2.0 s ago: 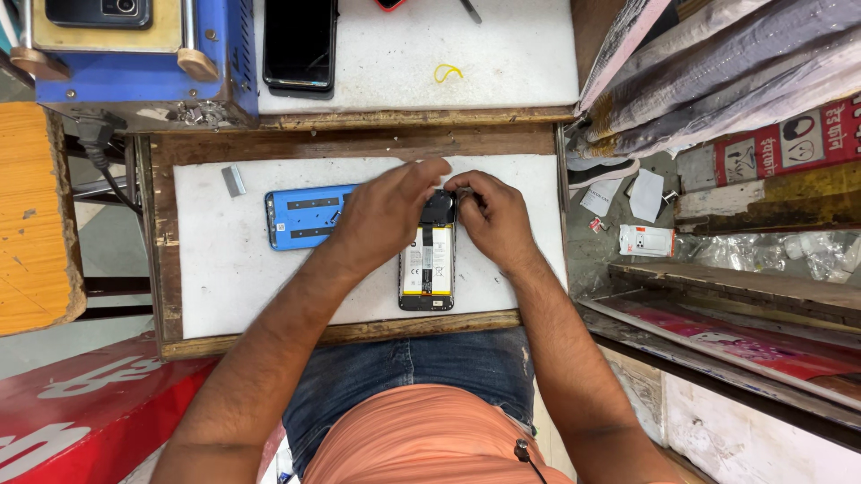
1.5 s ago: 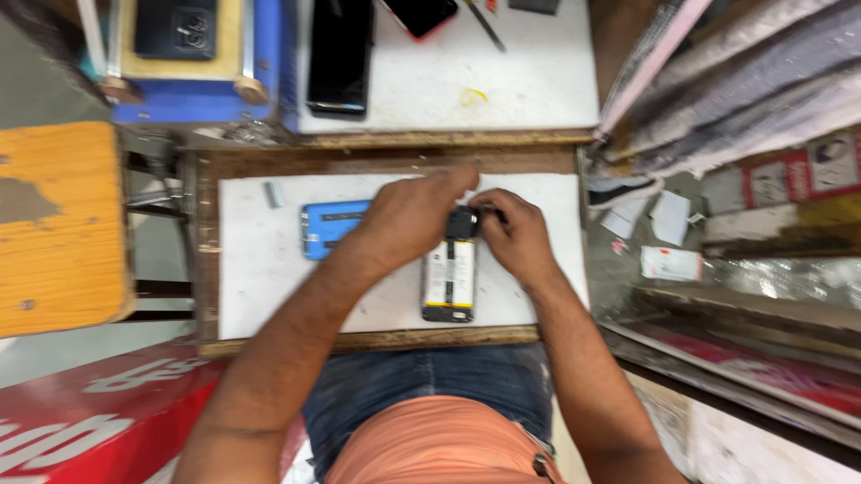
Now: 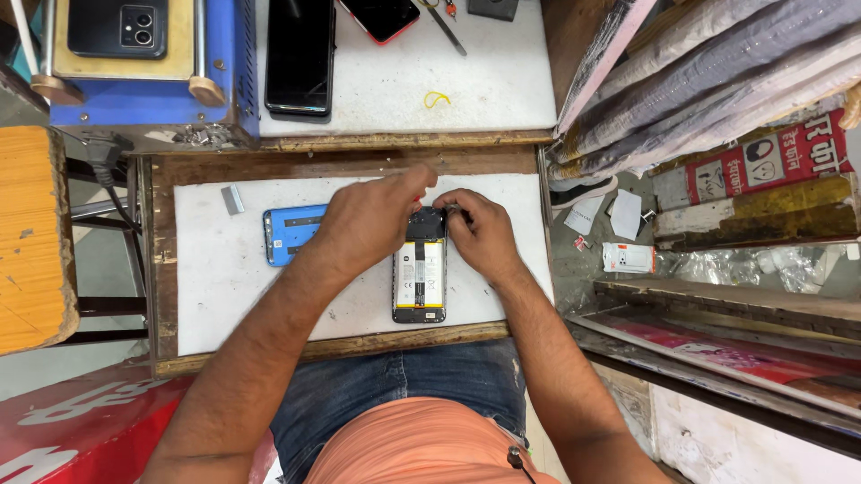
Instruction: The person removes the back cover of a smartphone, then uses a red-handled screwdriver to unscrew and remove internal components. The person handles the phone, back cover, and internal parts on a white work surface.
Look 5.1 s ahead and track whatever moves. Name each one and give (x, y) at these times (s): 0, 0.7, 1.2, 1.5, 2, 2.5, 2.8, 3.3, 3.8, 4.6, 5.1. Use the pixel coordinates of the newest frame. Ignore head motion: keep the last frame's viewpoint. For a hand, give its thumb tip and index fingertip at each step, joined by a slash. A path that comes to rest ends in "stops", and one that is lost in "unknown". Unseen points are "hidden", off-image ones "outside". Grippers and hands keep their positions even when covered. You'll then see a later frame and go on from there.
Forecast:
red-handled screwdriver: hidden (407, 190) (332, 192) (394, 198) (400, 199) (408, 201) (397, 196) (379, 187) (279, 199) (430, 192) hidden
left hand: (421, 202)/(423, 177) (422, 199)/(410, 168) (348, 195)/(308, 139) (402, 205)/(386, 156) (408, 207)/(399, 160) (413, 207)/(415, 162) (431, 197)/(435, 173) (395, 193)/(364, 132) (292, 206)/(293, 200) (442, 200)/(438, 156) (439, 214)/(450, 183)
right hand: (454, 214)/(440, 202) (455, 215)/(439, 202) (450, 219)/(438, 204) (455, 214)/(443, 198) (456, 217)/(442, 199) (455, 217)/(442, 202) (457, 217)/(443, 201) (449, 222)/(436, 205) (456, 214)/(448, 197) (472, 202)/(460, 188) (470, 209)/(459, 196)

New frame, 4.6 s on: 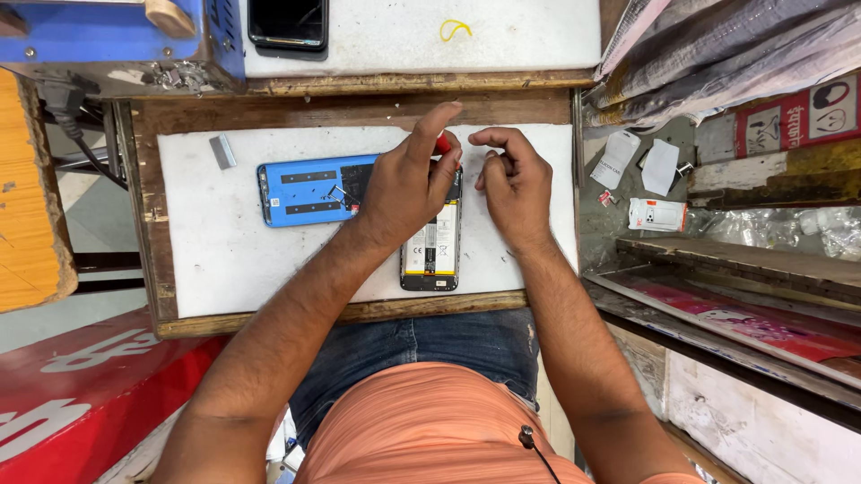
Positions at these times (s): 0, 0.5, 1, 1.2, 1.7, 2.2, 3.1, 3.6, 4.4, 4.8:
red-handled screwdriver: (443, 145) hidden hidden hidden hidden hidden hidden hidden (447, 158) (455, 159)
left hand: (457, 154)/(453, 103) (452, 170)/(466, 135) (452, 168)/(456, 148) (454, 165)/(458, 124) (452, 169)/(458, 132) (466, 161)/(454, 135) (459, 154)/(473, 118) (460, 154)/(466, 118) (466, 165)/(453, 126) (467, 166)/(459, 125)
right hand: (491, 156)/(478, 140) (488, 163)/(476, 148) outside (451, 345)/(439, 338) (471, 205)/(466, 192) (455, 215)/(455, 201) (455, 213)/(457, 189) (459, 207)/(462, 174) (485, 185)/(483, 141) (486, 185)/(484, 139)

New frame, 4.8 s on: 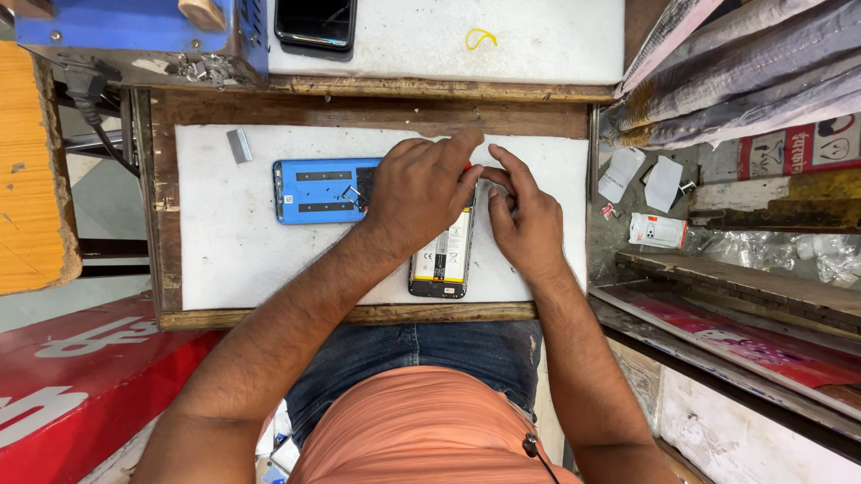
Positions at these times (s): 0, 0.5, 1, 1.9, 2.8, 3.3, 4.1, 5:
red-handled screwdriver: (468, 165) hidden hidden hidden (343, 141) (407, 227) (419, 223) (419, 221)
black motherboard cover plate: hidden hidden hidden hidden (450, 182) (447, 179) (446, 177) (460, 164)
left hand: (479, 173)/(474, 132) (501, 173)/(517, 149) (495, 171)/(506, 145) (493, 163)/(508, 136) (355, 147)/(298, 81) (413, 260)/(426, 242) (423, 256)/(435, 243) (424, 255)/(436, 242)
right hand: (495, 193)/(497, 147) (496, 197)/(514, 149) (493, 194)/(512, 141) (490, 192)/(522, 130) (480, 201)/(485, 146) (471, 201)/(457, 177) (463, 196)/(466, 181) (479, 180)/(478, 152)

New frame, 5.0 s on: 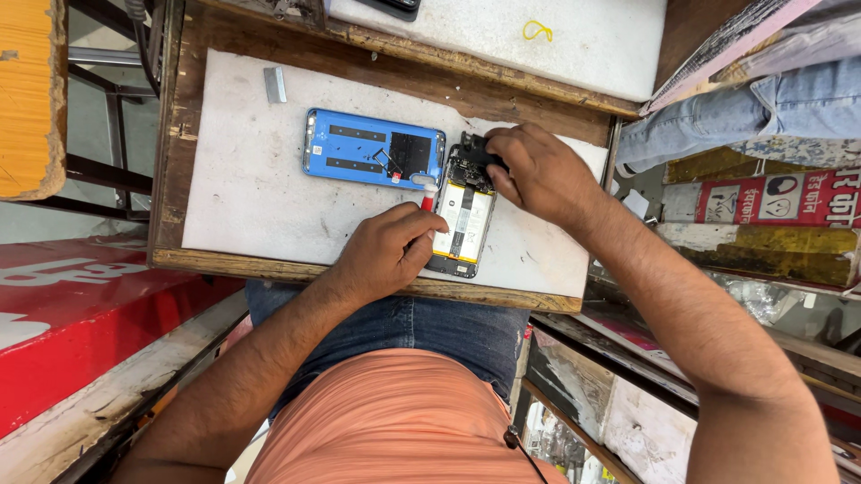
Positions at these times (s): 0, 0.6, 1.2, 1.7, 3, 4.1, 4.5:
red-handled screwdriver: (428, 202) (298, 147) (278, 110) (418, 227) (396, 197) hidden hidden
opened smartphone with exposed battery: (463, 215) (463, 215) (463, 215) (463, 215) (469, 173) stops
black motherboard cover plate: (479, 152) (379, 159) (383, 148) stops
left hand: (428, 235)/(441, 225) (309, 186)/(322, 164) (337, 192)/(299, 106) (430, 287)/(433, 236) (418, 207)/(401, 179) (428, 213)/(429, 193) (418, 218)/(435, 202)
right hand: (489, 172)/(495, 145) (400, 180)/(391, 142) (515, 171)/(520, 137) (502, 173)/(503, 142) (432, 242)/(430, 170) (428, 245)/(430, 213) (434, 244)/(433, 212)

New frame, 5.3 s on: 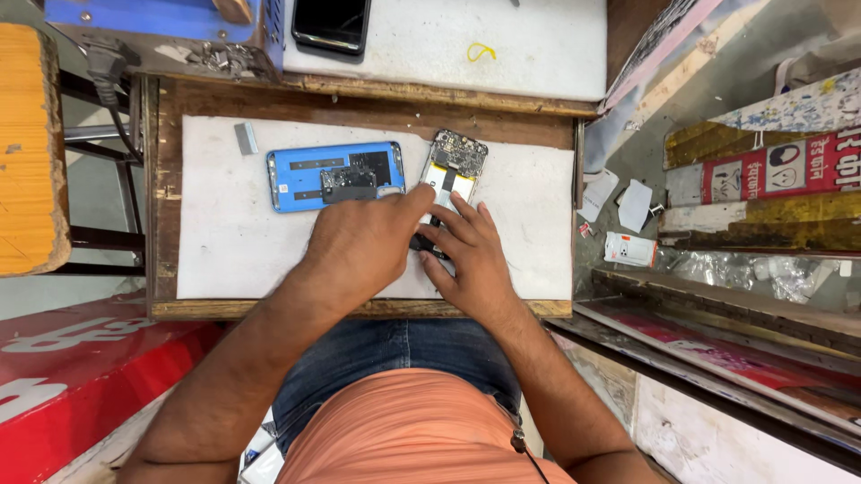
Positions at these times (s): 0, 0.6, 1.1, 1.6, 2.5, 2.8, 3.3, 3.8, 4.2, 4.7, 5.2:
red-handled screwdriver: hidden hidden hidden (349, 193) (353, 214) (380, 226) hidden hidden hidden hidden hidden
left hand: (405, 227)/(417, 206) (422, 223)/(406, 202) (419, 219)/(401, 198) (366, 200)/(339, 136) (369, 220)/(348, 174) (395, 232)/(383, 190) (393, 244)/(419, 218) (406, 241)/(401, 235) (402, 241)/(431, 217) (404, 237)/(417, 214) (405, 238)/(412, 203)
right hand: (426, 258)/(420, 228) (425, 247)/(423, 220) (434, 248)/(428, 220) (422, 238)/(418, 215) (447, 206)/(444, 193) (463, 247)/(452, 230) (459, 244)/(449, 229) (456, 240)/(447, 227) (455, 240)/(448, 227) (430, 253)/(419, 236) (419, 252)/(413, 237)

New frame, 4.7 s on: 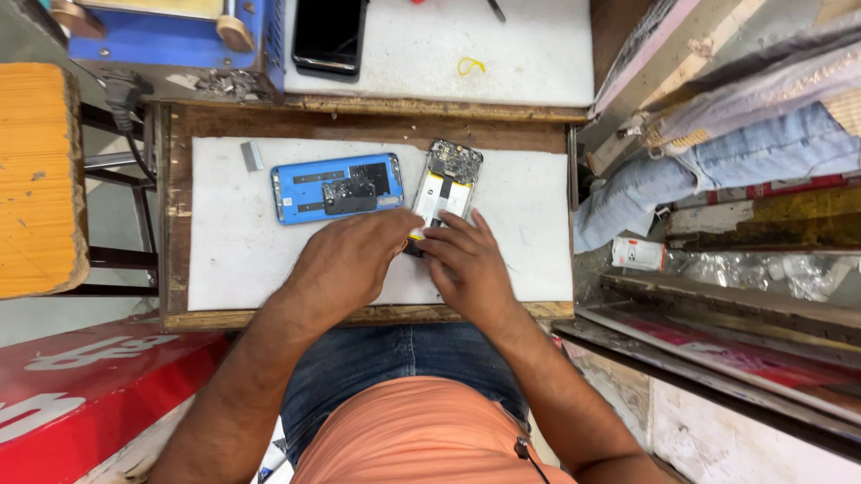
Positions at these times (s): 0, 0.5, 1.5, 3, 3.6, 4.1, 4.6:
left hand: (406, 245)/(417, 223) (408, 247)/(413, 213) (366, 226)/(345, 194) (433, 258)/(452, 237) (416, 253)/(440, 228) (428, 239)/(446, 216) (434, 240)/(431, 211)
right hand: (433, 262)/(422, 245) (422, 262)/(417, 247) (397, 252)/(399, 231) unknown

